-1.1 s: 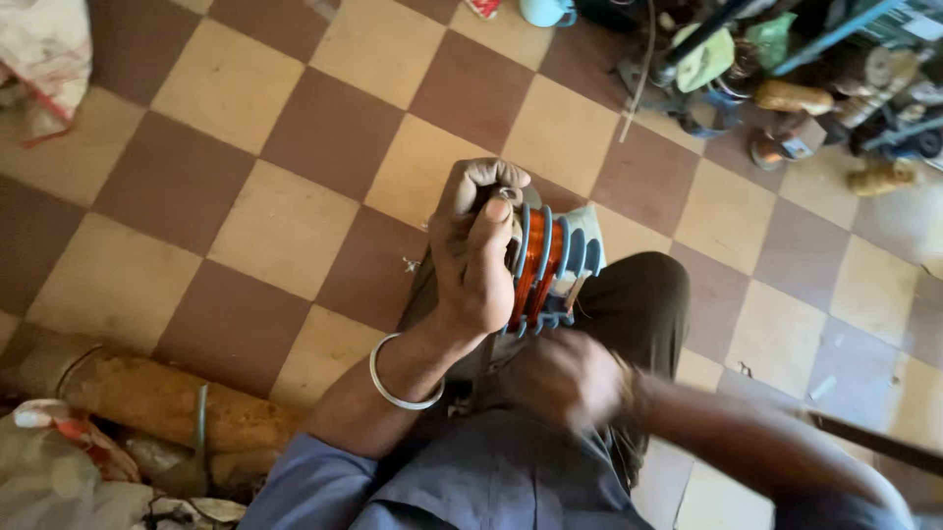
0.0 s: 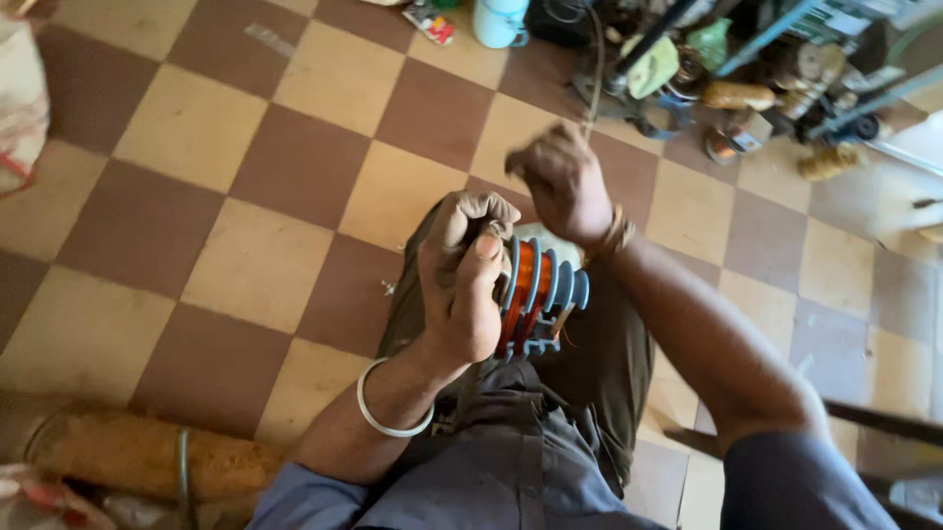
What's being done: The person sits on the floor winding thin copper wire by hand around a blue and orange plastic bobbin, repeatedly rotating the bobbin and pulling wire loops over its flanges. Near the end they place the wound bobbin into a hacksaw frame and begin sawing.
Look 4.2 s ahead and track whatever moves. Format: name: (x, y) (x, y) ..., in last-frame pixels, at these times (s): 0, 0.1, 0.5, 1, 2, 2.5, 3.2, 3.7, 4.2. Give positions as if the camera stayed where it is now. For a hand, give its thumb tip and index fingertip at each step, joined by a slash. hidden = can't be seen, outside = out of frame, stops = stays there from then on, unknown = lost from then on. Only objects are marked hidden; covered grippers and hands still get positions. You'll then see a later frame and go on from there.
blue bobbin with copper windings on a metal frame: (533, 299) (514, 290) (516, 285) (506, 274) (491, 274) (487, 282) (479, 294) (396, 365) (522, 376)
left hand: (487, 233)/(509, 226) (469, 229)/(496, 225) (469, 221)/(503, 228) (455, 211)/(491, 220) (429, 221)/(456, 209) (592, 195)/(612, 203) (430, 260)/(462, 276) (300, 340)/(337, 327) (471, 349)/(490, 336)
right hand: (514, 163)/(511, 163) (497, 216)/(499, 203) (487, 268)/(493, 248) (504, 392)/(478, 368) (507, 426)/(508, 396) unknown

